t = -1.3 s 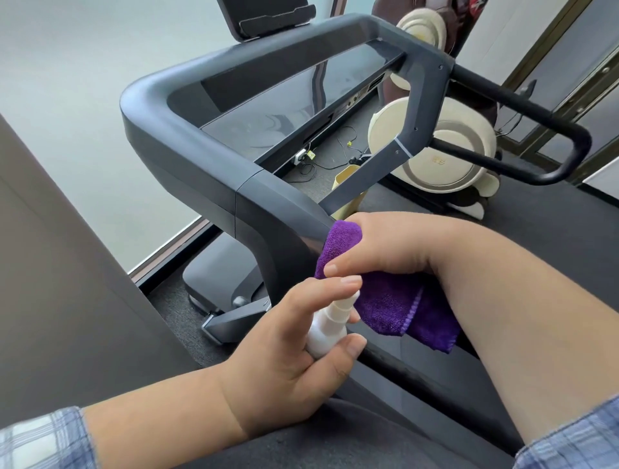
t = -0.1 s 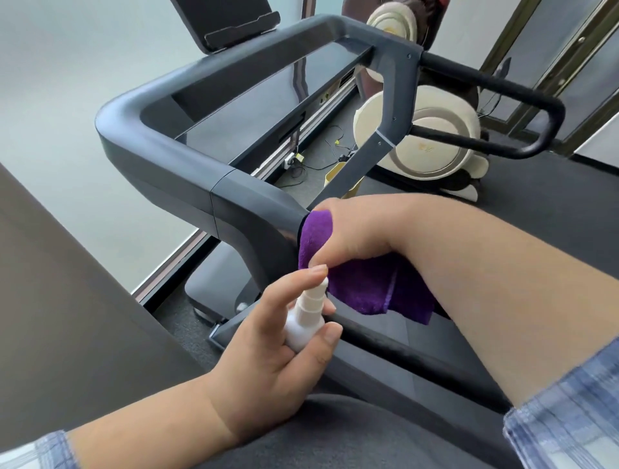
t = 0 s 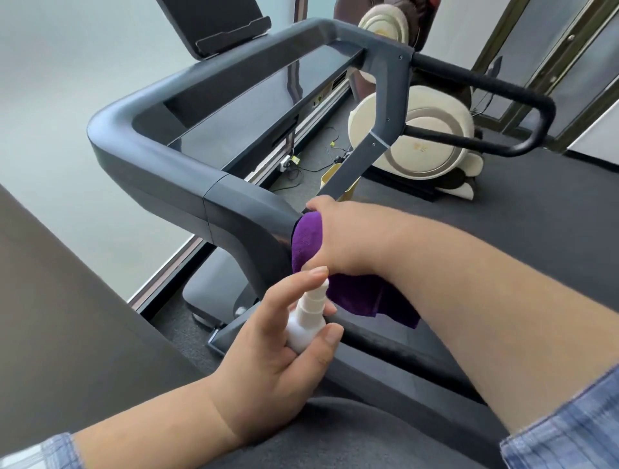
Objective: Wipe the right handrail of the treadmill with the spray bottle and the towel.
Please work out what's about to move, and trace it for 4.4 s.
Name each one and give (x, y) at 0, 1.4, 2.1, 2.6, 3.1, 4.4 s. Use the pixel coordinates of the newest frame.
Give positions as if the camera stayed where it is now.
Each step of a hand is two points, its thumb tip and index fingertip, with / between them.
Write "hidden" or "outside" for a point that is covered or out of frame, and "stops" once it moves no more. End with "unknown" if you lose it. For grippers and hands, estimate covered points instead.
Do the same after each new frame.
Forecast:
small white spray bottle: (304, 331) (492, 443) outside outside outside outside
purple towel: (343, 276) (426, 306) outside outside outside (533, 347)
left hand: (334, 326)/(323, 270) (515, 438)/(514, 371) outside outside outside outside
right hand: (302, 271)/(311, 212) (431, 322)/(426, 265) (617, 418)/(608, 341) (612, 436)/outside outside (505, 375)/(523, 293)

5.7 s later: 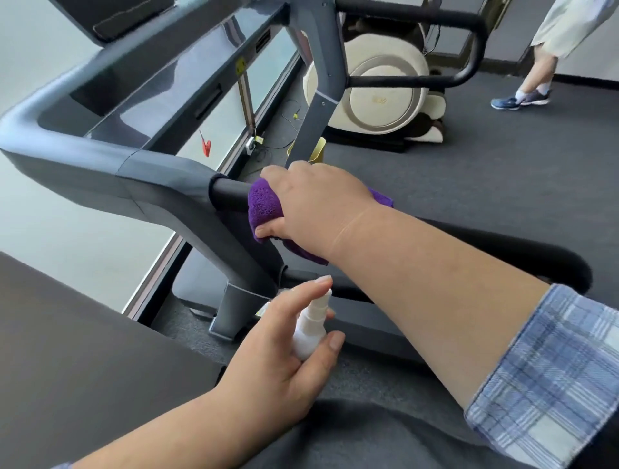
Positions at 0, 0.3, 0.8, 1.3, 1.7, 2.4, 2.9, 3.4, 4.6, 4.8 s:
small white spray bottle: (308, 337) (384, 339) (570, 362) outside outside (479, 345) (424, 325) (428, 334) (386, 308) (376, 329)
purple towel: (276, 211) (341, 221) (495, 252) (566, 285) (535, 324) (523, 354) (444, 360) (468, 366) (426, 303) (423, 301)
left hand: (339, 339)/(332, 280) (407, 339)/(414, 280) (595, 366)/(590, 303) (612, 393)/outside (618, 406)/outside (546, 354)/(503, 318) (472, 344)/(442, 316) (464, 356)/(456, 328) (418, 290)/(399, 273) (405, 312)/(386, 294)
right hand: (251, 230)/(273, 183) (320, 242)/(333, 196) (478, 278)/(481, 210) (545, 300)/(580, 237) (539, 321)/(555, 281) (506, 371)/(542, 310) (418, 384)/(459, 312) (492, 366)/(503, 312) (426, 321)/(417, 275) (428, 326)/(415, 274)

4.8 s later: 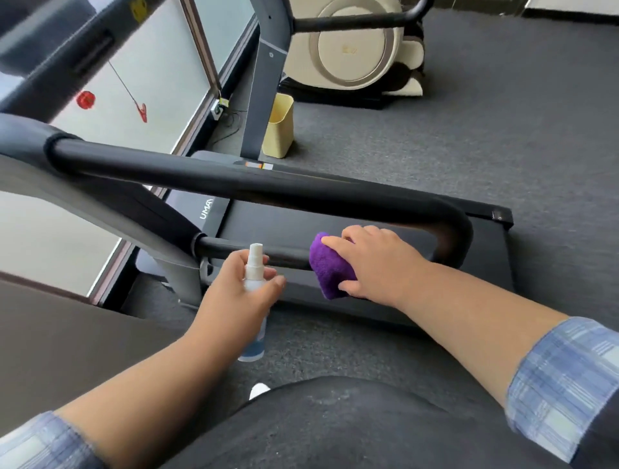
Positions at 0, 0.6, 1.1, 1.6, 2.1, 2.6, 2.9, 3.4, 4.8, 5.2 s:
small white spray bottle: (253, 295) (197, 327) (98, 309) (108, 290) (125, 291) (118, 293) (126, 300) (109, 292) (308, 287) (271, 293)
purple towel: (334, 263) (301, 258) (225, 245) (260, 254) (249, 244) (258, 251) (238, 244) (255, 248) (365, 262) (364, 260)
left hand: (285, 275)/(269, 258) (230, 306)/(197, 285) (127, 299)/(111, 264) (134, 287)/(128, 250) (153, 286)/(148, 253) (147, 291)/(142, 256) (152, 297)/(150, 262) (136, 288)/(130, 254) (331, 289)/(333, 250) (293, 287)/(291, 251)
right hand: (337, 287)/(326, 235) (285, 278)/(285, 227) (199, 267)/(209, 224) (242, 272)/(251, 227) (201, 265)/(214, 227) (225, 268)/(237, 220) (187, 261)/(200, 217) (217, 270)/(234, 230) (370, 286)/(351, 228) (322, 280)/(326, 227)

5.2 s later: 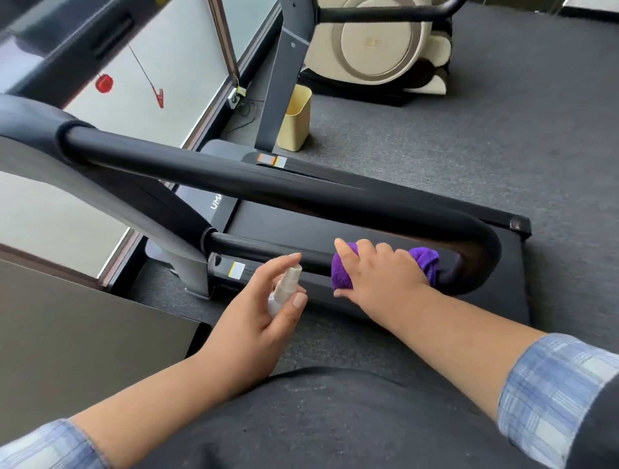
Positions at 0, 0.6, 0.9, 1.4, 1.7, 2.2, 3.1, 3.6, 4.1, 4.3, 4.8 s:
small white spray bottle: (280, 302) (152, 314) (126, 317) (222, 321) (296, 328) (332, 339) (188, 311) (113, 311) (185, 265) (207, 250) (231, 247)
purple towel: (377, 269) (275, 246) (257, 238) (325, 262) (373, 271) (382, 279) (314, 253) (256, 242) (239, 308) (267, 317) (307, 339)
left hand: (303, 297)/(303, 260) (179, 311)/(175, 274) (153, 315)/(152, 277) (252, 320)/(249, 286) (320, 325)/(323, 289) (355, 328)/(350, 293) (212, 307)/(207, 271) (139, 296)/(129, 269) (192, 264)/(195, 230) (208, 261)/(212, 230) (232, 252)/(237, 222)
right hand: (331, 287)/(340, 231) (232, 266)/(238, 218) (200, 258)/(219, 222) (295, 282)/(300, 236) (362, 296)/(351, 239) (403, 303)/(364, 240) (268, 272)/(279, 232) (208, 261)/(222, 220) (236, 298)/(262, 256) (256, 316)/(286, 272) (302, 342)/(327, 287)

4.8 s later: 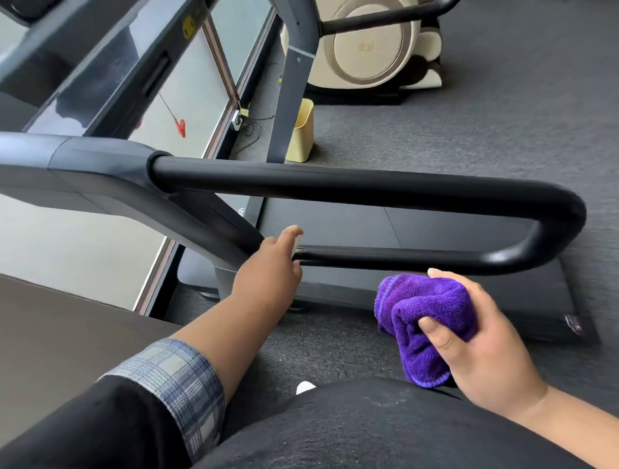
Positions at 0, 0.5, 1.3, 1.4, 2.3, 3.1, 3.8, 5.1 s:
small white spray bottle: (294, 253) (365, 253) (383, 279) (373, 292) (396, 287) (371, 303) (307, 304) (220, 302)
purple towel: (426, 321) (522, 336) (483, 289) (457, 263) (443, 264) (424, 264) (344, 245) (323, 255)
left hand: (296, 259)/(297, 229) (365, 259)/(371, 234) (397, 282)/(391, 246) (389, 293)/(379, 258) (425, 273)/(406, 256) (394, 281)/(378, 272) (330, 301)/(318, 273) (247, 301)/(240, 266)
right hand: (427, 323)/(431, 270) (524, 339)/(521, 282) (473, 321)/(488, 251) (462, 276)/(455, 228) (439, 228)/(425, 228) (414, 291)/(405, 233) (301, 271)/(312, 237) (304, 274)/(304, 231)

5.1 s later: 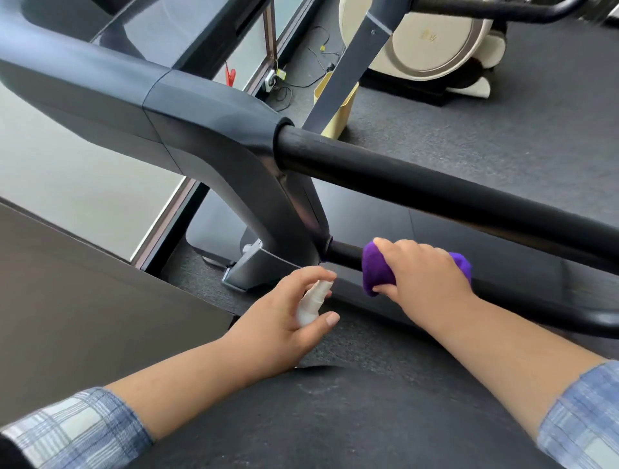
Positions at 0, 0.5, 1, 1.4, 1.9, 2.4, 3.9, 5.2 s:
small white spray bottle: (308, 311) (321, 297) (379, 312) (334, 305) (396, 325) (508, 363) (338, 329) (434, 319)
purple towel: (395, 268) (389, 259) (512, 297) (433, 274) (402, 264) (530, 303) (378, 252) (523, 293)
left hand: (338, 317)/(338, 275) (352, 308)/(353, 263) (407, 327)/(418, 285) (361, 319)/(364, 274) (422, 341)/(431, 295) (536, 382)/(553, 333) (364, 335)/(365, 295) (454, 341)/(470, 294)
right hand: (368, 283)/(377, 236) (324, 264)/(334, 214) (463, 316)/(472, 265) (372, 281)/(386, 233) (353, 274)/(353, 237) (474, 303)/(473, 265) (321, 264)/(332, 215) (501, 281)/(510, 264)

